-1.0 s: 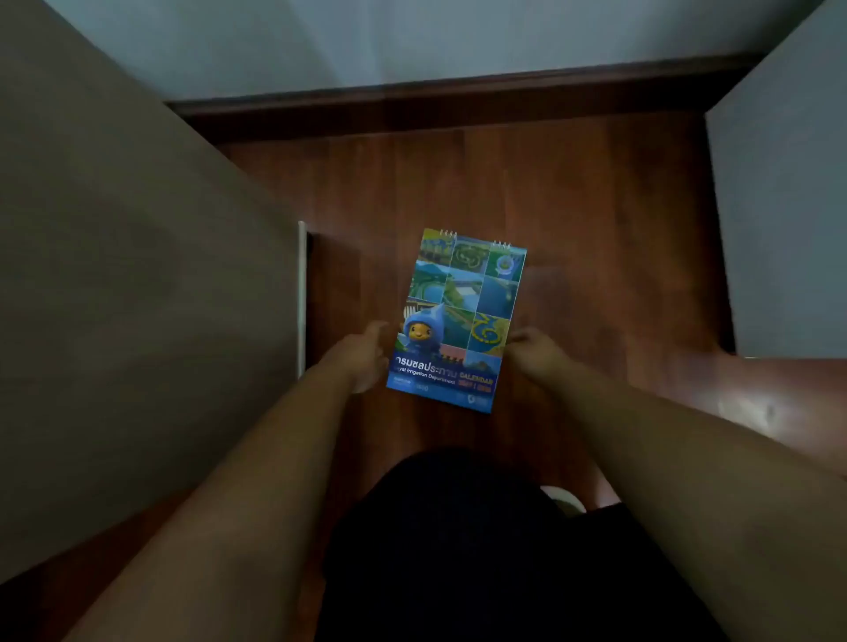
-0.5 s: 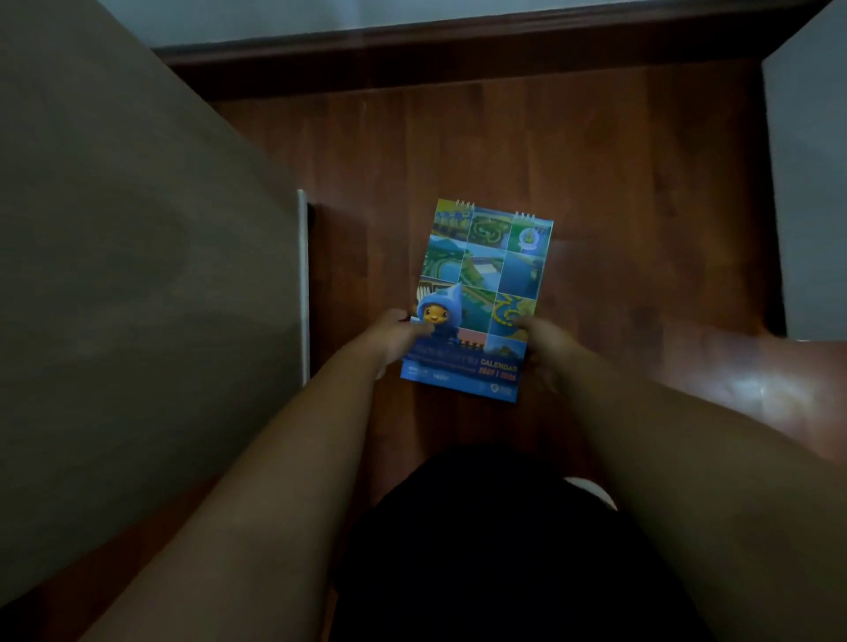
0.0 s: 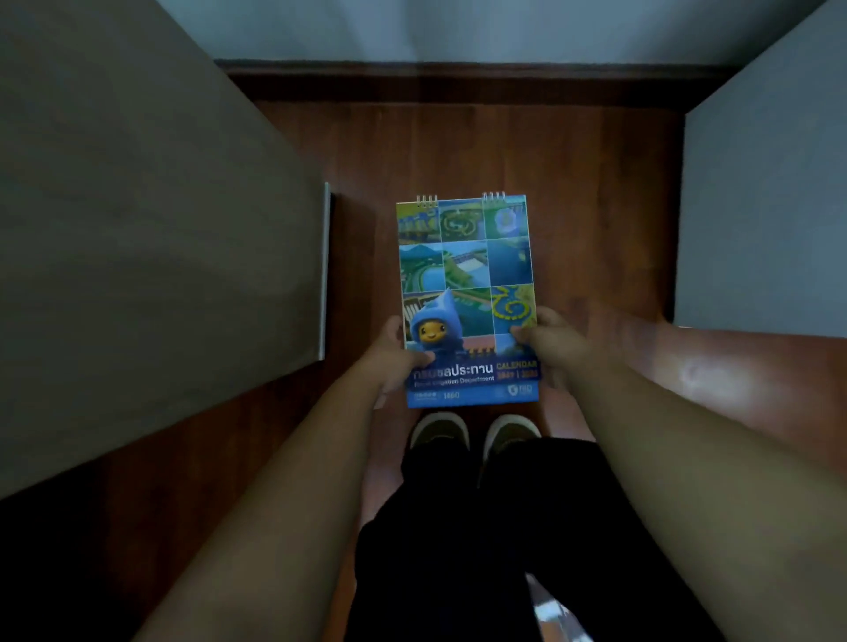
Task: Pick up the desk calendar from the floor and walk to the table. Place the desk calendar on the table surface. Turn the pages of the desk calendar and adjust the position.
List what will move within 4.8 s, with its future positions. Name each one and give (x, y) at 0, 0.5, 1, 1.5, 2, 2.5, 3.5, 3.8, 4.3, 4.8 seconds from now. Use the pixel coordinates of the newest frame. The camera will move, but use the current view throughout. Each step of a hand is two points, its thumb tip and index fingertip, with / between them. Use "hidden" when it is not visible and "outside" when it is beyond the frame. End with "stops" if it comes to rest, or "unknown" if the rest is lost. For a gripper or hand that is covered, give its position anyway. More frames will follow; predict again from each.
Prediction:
blue spiral desk calendar: (467, 302) (470, 171) hidden hidden hidden hidden hidden hidden hidden hidden
left hand: (441, 355)/(411, 327) (385, 503)/(286, 313) unknown
right hand: (511, 333)/(509, 318) (736, 238)/(679, 139) unknown

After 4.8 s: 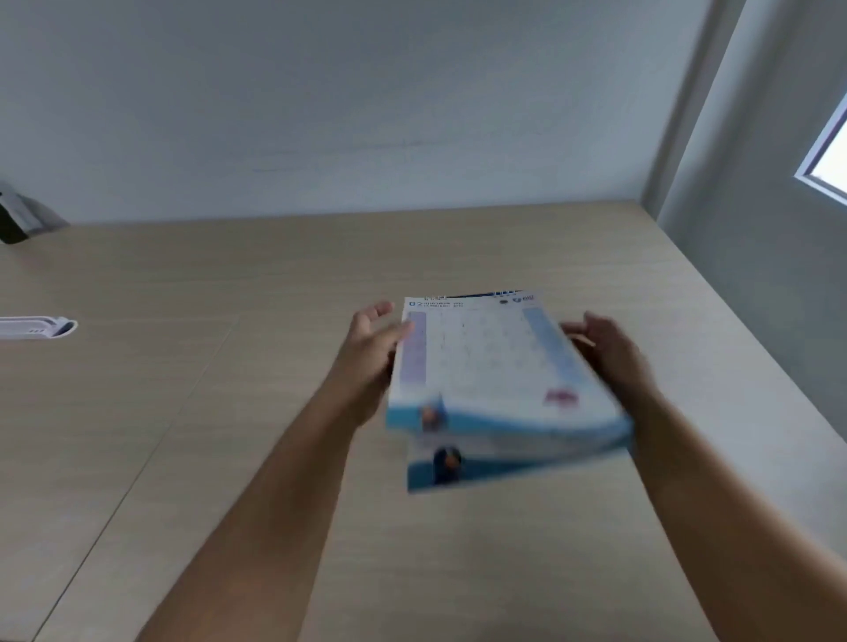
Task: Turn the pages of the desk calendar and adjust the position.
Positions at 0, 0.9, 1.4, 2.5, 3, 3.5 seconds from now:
blue spiral desk calendar: (483, 375) (473, 365) (484, 383) (478, 375) (466, 343) (470, 325)
left hand: (406, 327)/(398, 309) (456, 377)/(403, 331) (416, 341)/(416, 337) (419, 294)/(412, 322) (418, 260)/(405, 289) (426, 252)/(424, 274)
right hand: (580, 319)/(555, 332) (504, 373)/(511, 328) (545, 338)/(552, 305) (539, 292)/(529, 320) (508, 260)/(520, 269) (512, 250)/(529, 259)

